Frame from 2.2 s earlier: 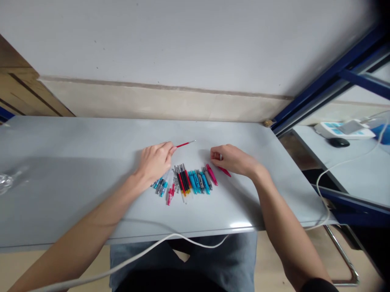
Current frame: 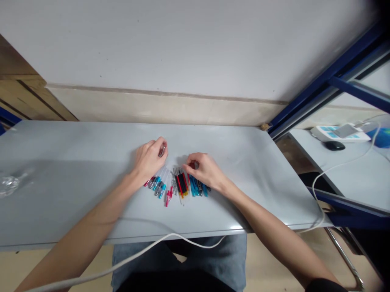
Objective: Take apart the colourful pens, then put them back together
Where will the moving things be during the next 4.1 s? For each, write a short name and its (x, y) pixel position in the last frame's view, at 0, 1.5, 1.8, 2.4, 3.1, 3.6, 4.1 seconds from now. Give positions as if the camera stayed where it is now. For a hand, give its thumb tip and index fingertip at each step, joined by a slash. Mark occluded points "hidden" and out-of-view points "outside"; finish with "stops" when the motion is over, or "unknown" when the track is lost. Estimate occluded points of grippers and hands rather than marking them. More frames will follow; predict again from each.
clear pen barrel with pink clicker: (161, 151) hidden hidden hidden hidden (152, 154) (152, 153)
left hand: (166, 148)/(167, 148) (162, 151)/(160, 155) (158, 147)/(163, 148) (156, 151)/(162, 152) (158, 151)/(164, 155) (154, 156)/(156, 157) (155, 155)/(150, 157)
right hand: (184, 166)/(191, 171) (198, 153)/(204, 160) (199, 152)/(201, 159) (205, 150)/(203, 152) (196, 158)/(191, 158) (185, 167)/(190, 170) (187, 159)/(190, 165)

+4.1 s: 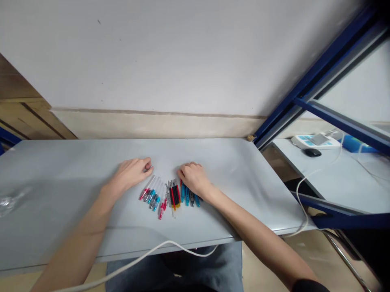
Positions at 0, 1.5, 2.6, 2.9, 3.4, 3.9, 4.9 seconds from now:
red ink refill: (179, 191) (185, 156) (176, 164) (174, 163) (170, 160) stops
left hand: (150, 169)/(145, 171) (167, 163)/(172, 163) (176, 168)/(175, 167) (171, 164)/(170, 168) (167, 161)/(167, 165) stops
right hand: (181, 171)/(183, 177) (194, 149)/(191, 153) (179, 160)/(181, 171) (177, 162)/(179, 170) (171, 171)/(173, 174) (168, 182)/(168, 183) (163, 194)/(166, 189)

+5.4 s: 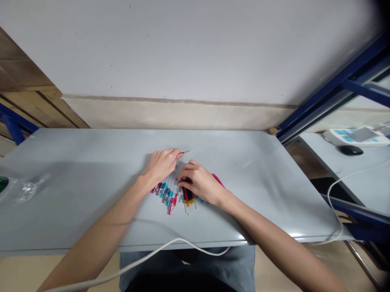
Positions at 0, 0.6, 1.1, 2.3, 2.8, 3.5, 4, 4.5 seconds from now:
small metal pen spring: hidden (186, 168) (194, 154) stops
right hand: (178, 184)/(179, 185) (187, 165)/(187, 169) (197, 154)/(198, 153) stops

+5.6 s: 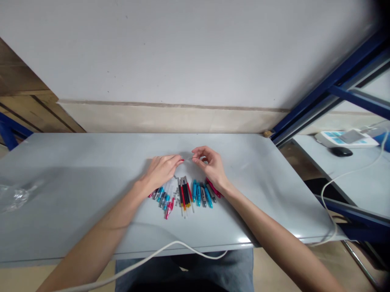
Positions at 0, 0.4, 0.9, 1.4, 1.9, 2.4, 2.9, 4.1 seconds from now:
pink pen grip section: (216, 191) (216, 191) (216, 191) (215, 184) (216, 184) (217, 184) (215, 180) (209, 148)
right hand: (194, 158)/(193, 153) (190, 161)/(191, 156) (202, 164)/(201, 157) (216, 186)/(212, 179) (216, 185)/(208, 177) (216, 184)/(209, 176) (216, 184)/(207, 177) (202, 150)/(204, 152)

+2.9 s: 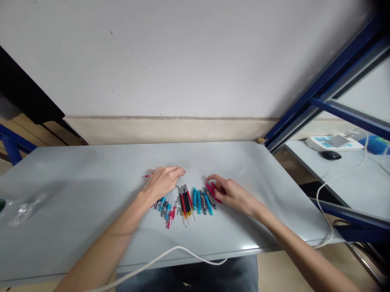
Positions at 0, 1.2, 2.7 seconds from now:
pink pen grip section: (213, 187) (206, 157) (194, 168)
right hand: (215, 192)/(206, 184) (200, 159)/(202, 161) (194, 167)/(187, 168)

